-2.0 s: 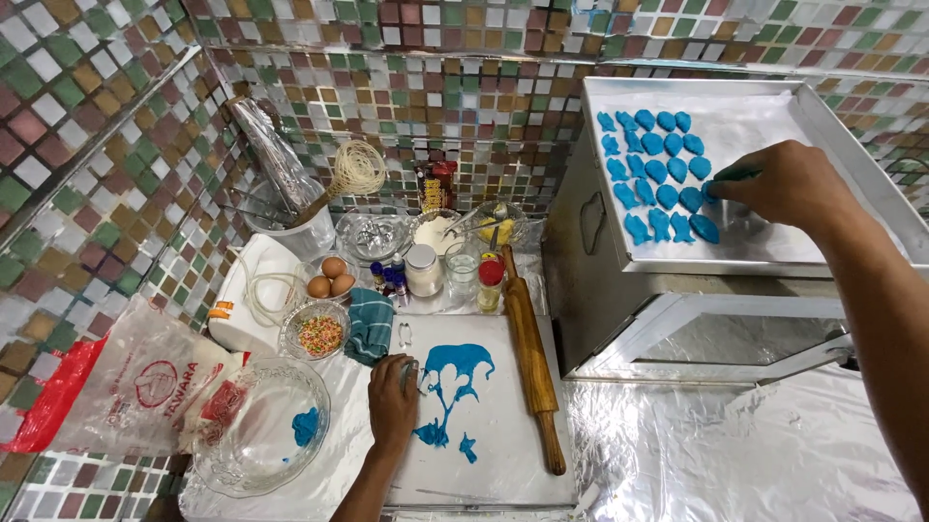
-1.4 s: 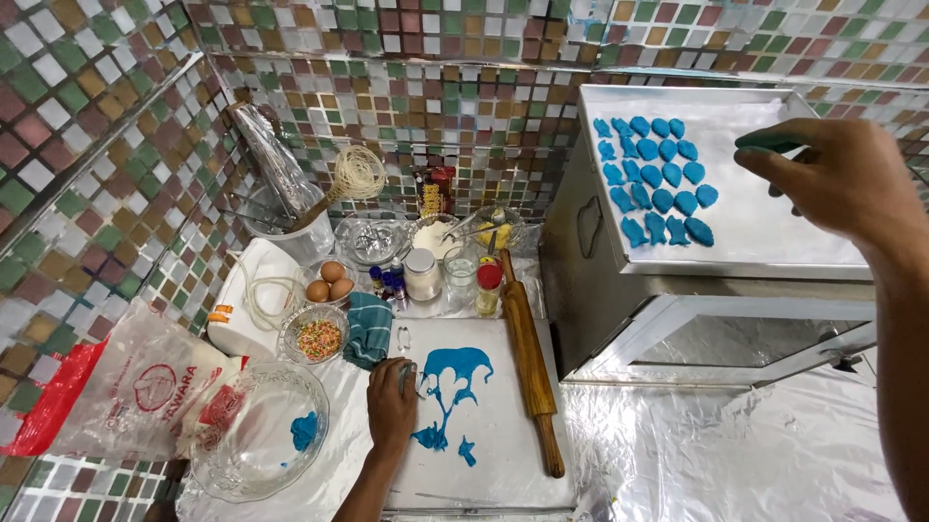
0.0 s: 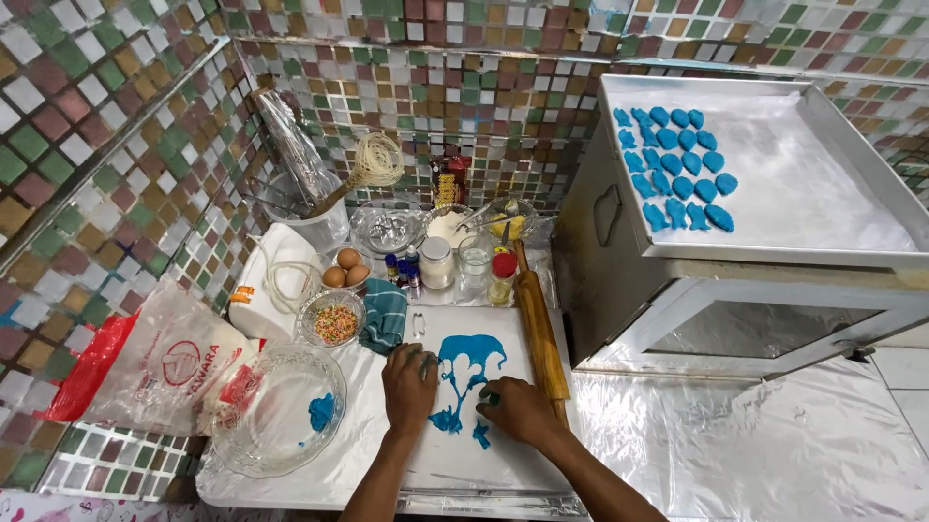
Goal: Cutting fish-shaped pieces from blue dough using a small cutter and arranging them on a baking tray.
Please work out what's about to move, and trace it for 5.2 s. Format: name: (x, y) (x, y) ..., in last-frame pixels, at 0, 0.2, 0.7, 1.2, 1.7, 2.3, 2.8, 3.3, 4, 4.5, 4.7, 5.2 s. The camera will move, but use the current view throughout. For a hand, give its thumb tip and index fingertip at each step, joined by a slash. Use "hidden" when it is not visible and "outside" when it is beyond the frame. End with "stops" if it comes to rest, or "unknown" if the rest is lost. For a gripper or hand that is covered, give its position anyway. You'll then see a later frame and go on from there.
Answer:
teardrop-shaped metal cutter: (427, 368) (426, 369) (417, 363) (427, 366) (417, 359) (425, 305) (450, 312) (449, 320) stops
fish-shaped metal cutter: (418, 325) (418, 325) (418, 325) (418, 325) (418, 325) hidden hidden (419, 323) (445, 350) (442, 353) stops
left hand: (431, 359)/(428, 353) (433, 367)/(433, 358) (418, 360)/(420, 346) (442, 368)/(431, 354) (423, 359)/(416, 337) (436, 303)/(427, 299) (458, 317)/(447, 302) (431, 328)/(414, 318) (451, 359)/(447, 329) (450, 362)/(444, 334) stops
right hand: (479, 409)/(483, 391) (482, 401)/(483, 392) (482, 386)/(480, 366) (487, 384)/(487, 364) (489, 385)/(487, 364) (489, 386)/(486, 368) (488, 385)/(486, 370) (488, 386)/(485, 370) (488, 388)/(483, 372) (487, 386)/(482, 371) (488, 387)/(483, 372) (489, 381)/(485, 365)

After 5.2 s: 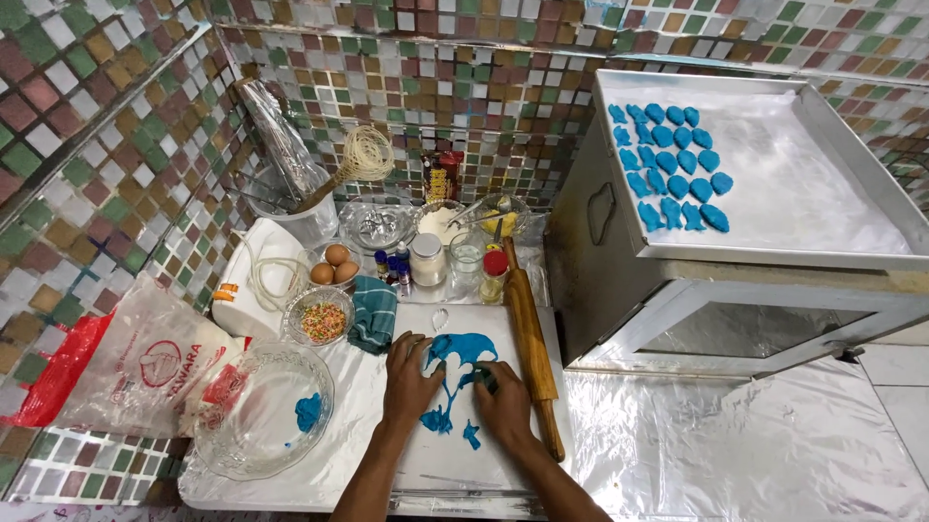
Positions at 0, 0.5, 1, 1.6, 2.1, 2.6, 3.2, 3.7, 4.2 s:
left hand: (442, 365)/(431, 337) (435, 362)/(429, 345) (424, 356)/(429, 345) (425, 358)/(431, 346) (442, 357)/(436, 342) stops
right hand: (479, 381)/(475, 364) (458, 358)/(450, 337) (457, 349)/(449, 338) (458, 345)/(449, 334) (460, 346)/(446, 333) (460, 347)/(446, 335) (462, 355)/(449, 340) (449, 342)/(455, 337) (448, 345)/(456, 339)

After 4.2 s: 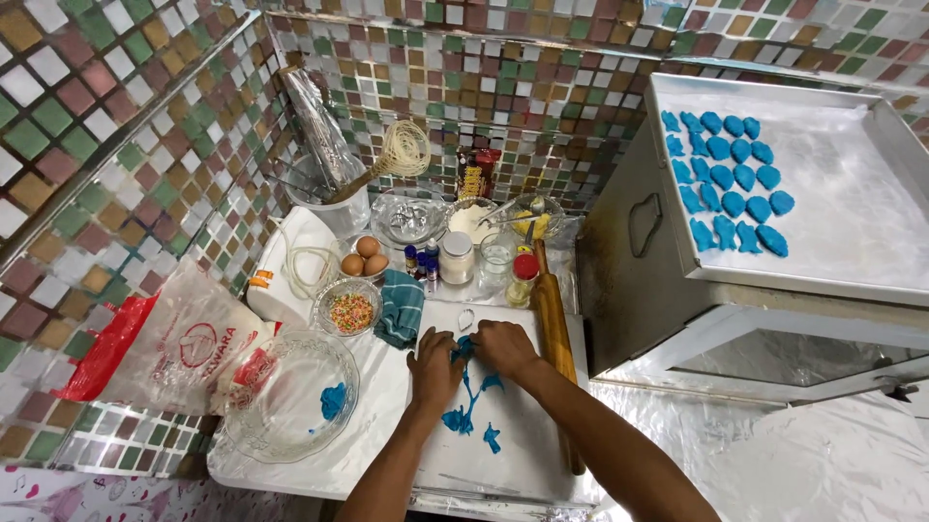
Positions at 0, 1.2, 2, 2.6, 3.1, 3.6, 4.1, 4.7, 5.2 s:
fish-shaped metal cutter: (462, 348) (460, 347) (463, 346) (494, 371) (508, 379) (524, 392) stops
blue dough scrap: (457, 421) (457, 421) (457, 421) (457, 421) (457, 421) (457, 421) (459, 418) (472, 383) (461, 377)
left hand: (461, 358)/(458, 351) (462, 363)/(459, 343) (440, 359)/(452, 342) stops
right hand: (473, 346)/(481, 340) (490, 342)/(479, 331) (478, 351)/(460, 338) (498, 392)/(497, 368) (515, 392)/(518, 371) (466, 408)/(474, 397) (450, 433)/(468, 382) (485, 383)/(478, 378) (469, 383)/(467, 371)

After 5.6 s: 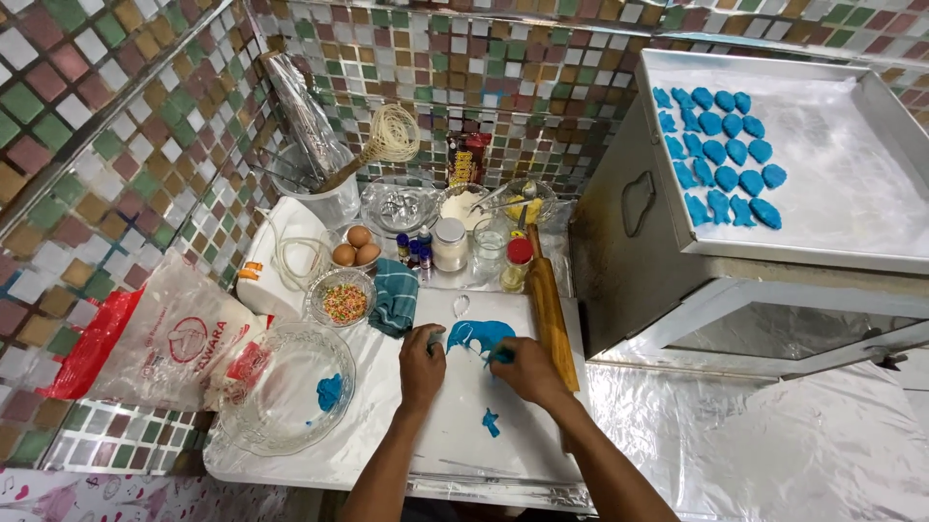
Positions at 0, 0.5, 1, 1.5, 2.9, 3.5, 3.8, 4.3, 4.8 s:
rolled blue dough sheet: (482, 332) (482, 332) (482, 332) (482, 332) (482, 332) (460, 330) (466, 325) (468, 323) (466, 333)
blue dough scrap: (501, 355) (488, 396) stops
right hand: (487, 364)/(494, 362) (491, 408)/(478, 388) (470, 361)/(469, 345) (468, 352)/(469, 344) (466, 353)/(464, 338) (463, 347)/(465, 332) (464, 346)/(462, 339) (473, 327)/(472, 321) (475, 330)/(471, 330)

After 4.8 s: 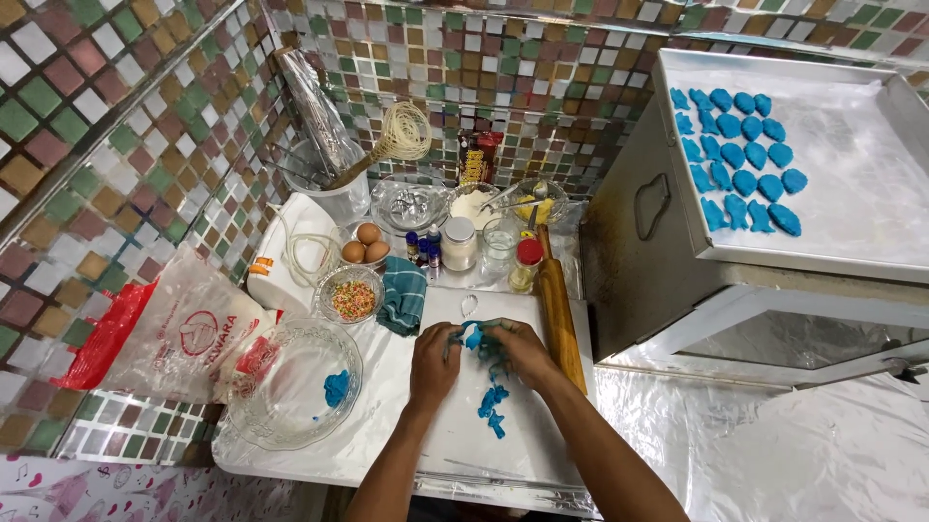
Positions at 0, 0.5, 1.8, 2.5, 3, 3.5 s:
rolled blue dough sheet: (473, 335) (477, 334) (494, 331) stops
fish-shaped blue dough piece: hidden hidden (489, 349) (505, 343) (566, 339) (747, 292)
left hand: (454, 341)/(463, 331) (467, 345)/(469, 338) (472, 353)/(475, 339) (464, 340)/(469, 334) stops
right hand: (483, 331)/(478, 330) (479, 332)/(473, 332) (486, 357)/(480, 345) (492, 351)/(490, 342) (564, 353)/(561, 335) (786, 298)/(757, 297)

